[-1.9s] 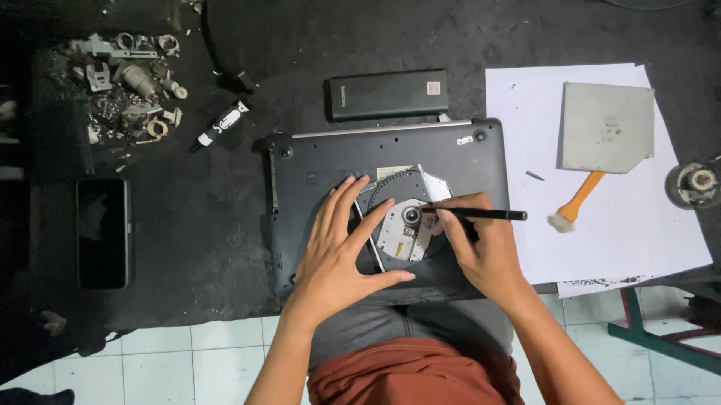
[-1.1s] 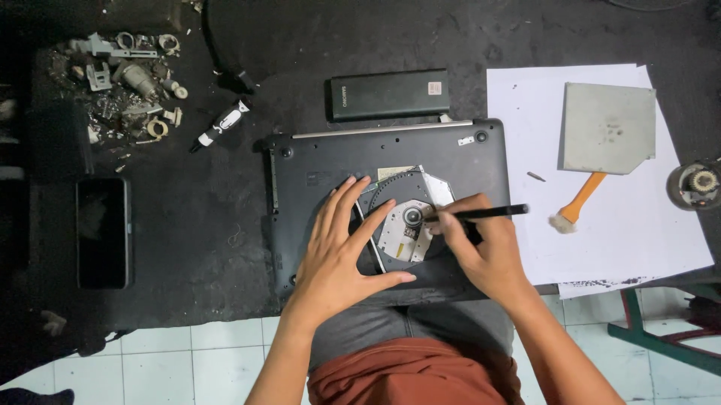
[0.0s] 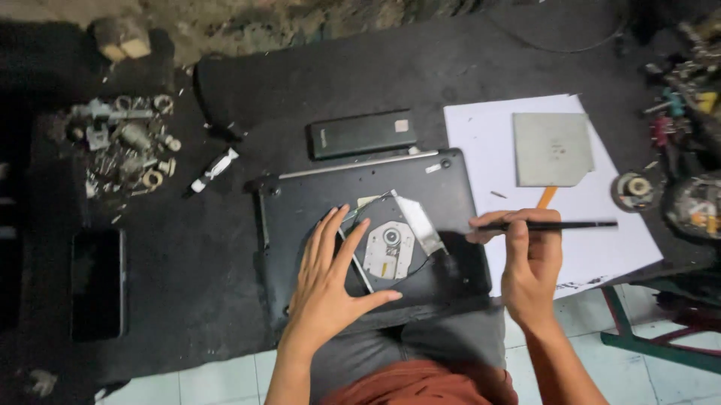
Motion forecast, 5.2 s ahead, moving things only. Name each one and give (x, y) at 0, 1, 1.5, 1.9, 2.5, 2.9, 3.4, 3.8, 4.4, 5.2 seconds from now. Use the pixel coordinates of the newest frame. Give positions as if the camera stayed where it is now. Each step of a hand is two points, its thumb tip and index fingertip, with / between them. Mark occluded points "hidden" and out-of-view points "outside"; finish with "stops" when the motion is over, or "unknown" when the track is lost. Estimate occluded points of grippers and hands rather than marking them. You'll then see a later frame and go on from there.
slim laptop optical drive: (390, 243) (393, 247) (388, 246) (388, 245) (372, 228) (367, 226) stops
gray metal drive cover plate: (552, 149) (552, 149) (553, 147) (577, 143) (516, 234) (582, 177) (557, 161) (559, 170) stops
black precision screwdriver: (545, 226) (489, 240) stops
small orange-handled brush: (546, 198) (546, 198) (546, 198) (546, 198) (546, 198) (546, 198) (546, 198) (535, 221) (526, 223) (358, 279)
left hand: (395, 293)/(367, 220) (384, 280)/(368, 227) (399, 298)/(357, 215) (383, 291)/(363, 224) (357, 271)/(330, 201) (348, 251)/(328, 203) (332, 239)/(322, 210) (335, 240)/(347, 229) (324, 240)/(323, 214) (317, 237)/(325, 211)
right hand: (520, 223)/(512, 221) (560, 216)/(555, 211) (535, 167)/(602, 133) (597, 151)/(679, 120) (551, 230)/(532, 213) (615, 182)/(641, 163) (590, 165)/(619, 155) (543, 202)/(554, 222) (535, 227)/(523, 235) (361, 276)/(364, 277)

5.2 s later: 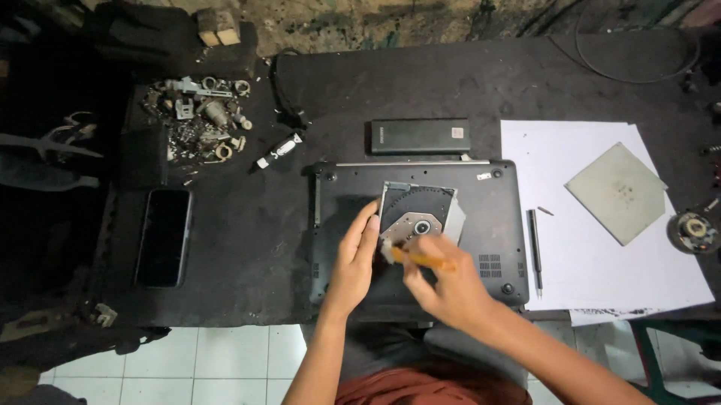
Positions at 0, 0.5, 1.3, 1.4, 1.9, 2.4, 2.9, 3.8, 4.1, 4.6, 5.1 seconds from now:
slim laptop optical drive: (419, 218) (413, 223) (409, 218) (410, 217) (403, 223) (408, 220) (412, 223) (401, 226) (412, 215) stops
small orange-handled brush: (418, 259) (484, 200) (422, 273) (443, 267) (440, 195) (467, 201) (481, 212) (434, 213) (408, 271) (458, 230) (469, 222)
right hand: (408, 265)/(410, 267) (459, 200)/(457, 200) (407, 277)/(412, 282) (427, 267)/(433, 275) (425, 198)/(429, 200) (452, 205)/(451, 200) (463, 210)/(465, 210) (418, 221)/(426, 214) (399, 277)/(385, 254) (445, 241)/(448, 224) (425, 265)/(429, 264)

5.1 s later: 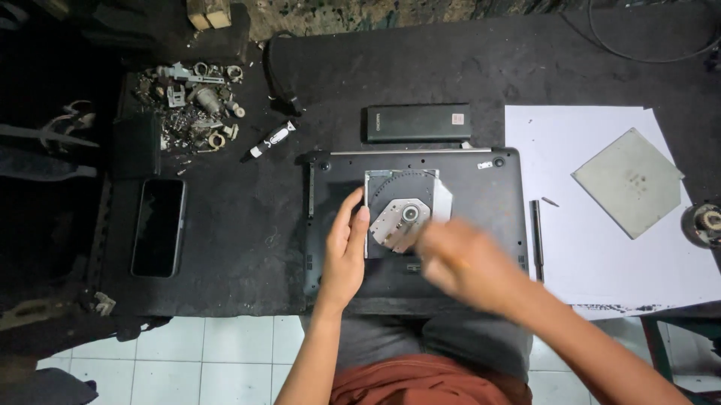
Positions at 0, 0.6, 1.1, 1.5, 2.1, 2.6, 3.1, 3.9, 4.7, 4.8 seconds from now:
slim laptop optical drive: (406, 211) (408, 213) (407, 210) (408, 212) (406, 210) (405, 209) (402, 207) (405, 214) (367, 196) (367, 196)
gray metal drive cover plate: (629, 182) (629, 182) (629, 182) (629, 182) (629, 182) (629, 182) (629, 182) (661, 169) (414, 218) (413, 222)
small orange-handled brush: (464, 216) (479, 206) (415, 270) (414, 283) (439, 258) (586, 242) (583, 237) stops
left hand: (363, 209)/(363, 186) (362, 209)/(362, 184) (362, 208)/(362, 185) (364, 214)/(366, 190) (364, 213)/(364, 187) (361, 213)/(361, 189) (379, 218)/(368, 187) (372, 215)/(384, 210) (377, 215)/(376, 195) (376, 214)/(380, 194)
right hand: (419, 259)/(424, 259) (461, 207)/(454, 206) (404, 278)/(412, 276) (400, 278)/(412, 282) (431, 257)/(430, 260) (571, 230)/(566, 235) (622, 250)/(619, 223) (709, 160)/outside (445, 200)/(442, 179) (441, 201)/(438, 179)

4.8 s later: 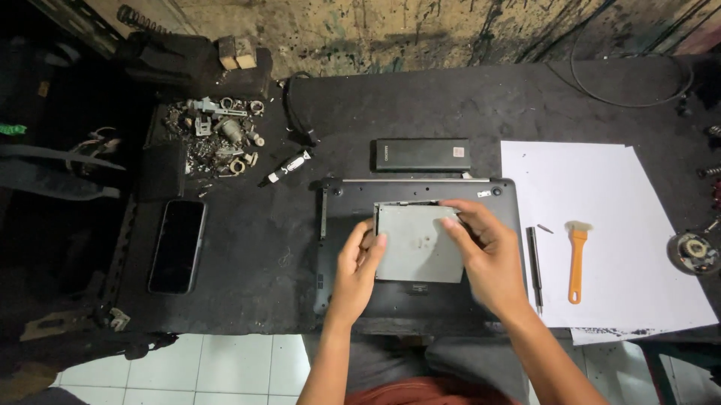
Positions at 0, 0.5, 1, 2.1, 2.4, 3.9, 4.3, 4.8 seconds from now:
slim laptop optical drive: (379, 218) (401, 217) (403, 213) (400, 229) (395, 218) hidden (397, 235) (389, 217)
gray metal drive cover plate: (420, 243) (418, 238) (413, 235) (410, 247) (409, 244) (421, 232) (440, 227) (419, 233)
left hand: (387, 234)/(390, 217) (380, 240)/(390, 233) (384, 241)/(387, 227) (369, 245)/(365, 222) (359, 241)/(356, 221) (386, 252)/(402, 228) (382, 252)/(389, 229) (391, 252)/(400, 227)
right hand: (446, 224)/(443, 204) (442, 217)/(447, 202) (438, 216)/(445, 202) (456, 248)/(443, 251) (453, 253)/(443, 240) (401, 277)/(461, 209) (428, 269)/(460, 209) (398, 278)/(437, 220)

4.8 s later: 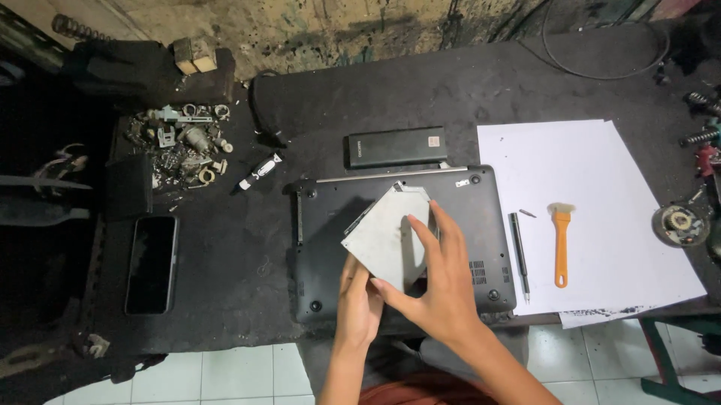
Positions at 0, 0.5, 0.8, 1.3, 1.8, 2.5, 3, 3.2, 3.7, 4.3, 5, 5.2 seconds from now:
slim laptop optical drive: (365, 216) (366, 212) (366, 210) (367, 206) (372, 220) (375, 219) (396, 236) (396, 246) (409, 250) hidden hidden hidden
gray metal drive cover plate: (390, 234) (390, 229) (389, 230) (379, 224) (380, 239) (383, 238) (401, 244) (404, 253) (415, 252) (412, 217) (436, 285) (445, 284)
left hand: (369, 252)/(377, 225) (362, 253)/(370, 222) (359, 252)/(369, 222) (341, 226)/(328, 199) (340, 233)/(349, 219) (344, 240)/(349, 221) (378, 257)/(382, 237) (385, 255)/(391, 243) (401, 259)/(403, 246) (360, 221)/(361, 206) (417, 266)/(410, 256) (421, 264)/(417, 254)
right hand: (376, 280)/(411, 217) (376, 270)/(410, 210) (376, 271)/(409, 211) (433, 227)/(425, 214) (429, 255)/(419, 243) (435, 240)/(427, 241) (439, 236)/(427, 234) (438, 244)/(430, 247) (437, 243)/(428, 232) (448, 234)/(442, 203) (486, 215)/(451, 174) (508, 206)/(471, 178)

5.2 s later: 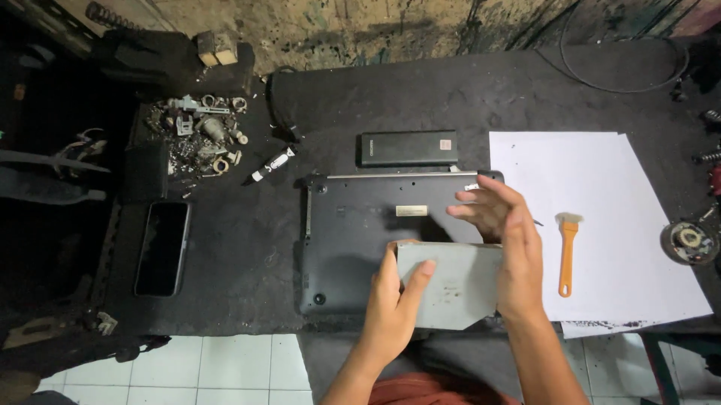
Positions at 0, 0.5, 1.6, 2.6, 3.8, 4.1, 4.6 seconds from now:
slim laptop optical drive: hidden hidden (422, 255) (417, 250) (396, 273) (405, 275) (416, 289)
gray metal drive cover plate: (449, 285) (432, 282) (428, 284) (425, 291) (413, 289) (427, 293) (428, 297)
left hand: (427, 263)/(423, 254) (366, 250)/(407, 235) (394, 282)/(404, 256) (366, 262)/(423, 238) (379, 317)/(400, 254) (393, 323)/(410, 257) (397, 339)/(417, 247)
right hand: (517, 211)/(481, 182) (468, 260)/(467, 239) (454, 266)/(478, 242) (455, 248)/(451, 240) (399, 351)/(433, 271) (409, 359)/(446, 272) (408, 363)/(433, 281)

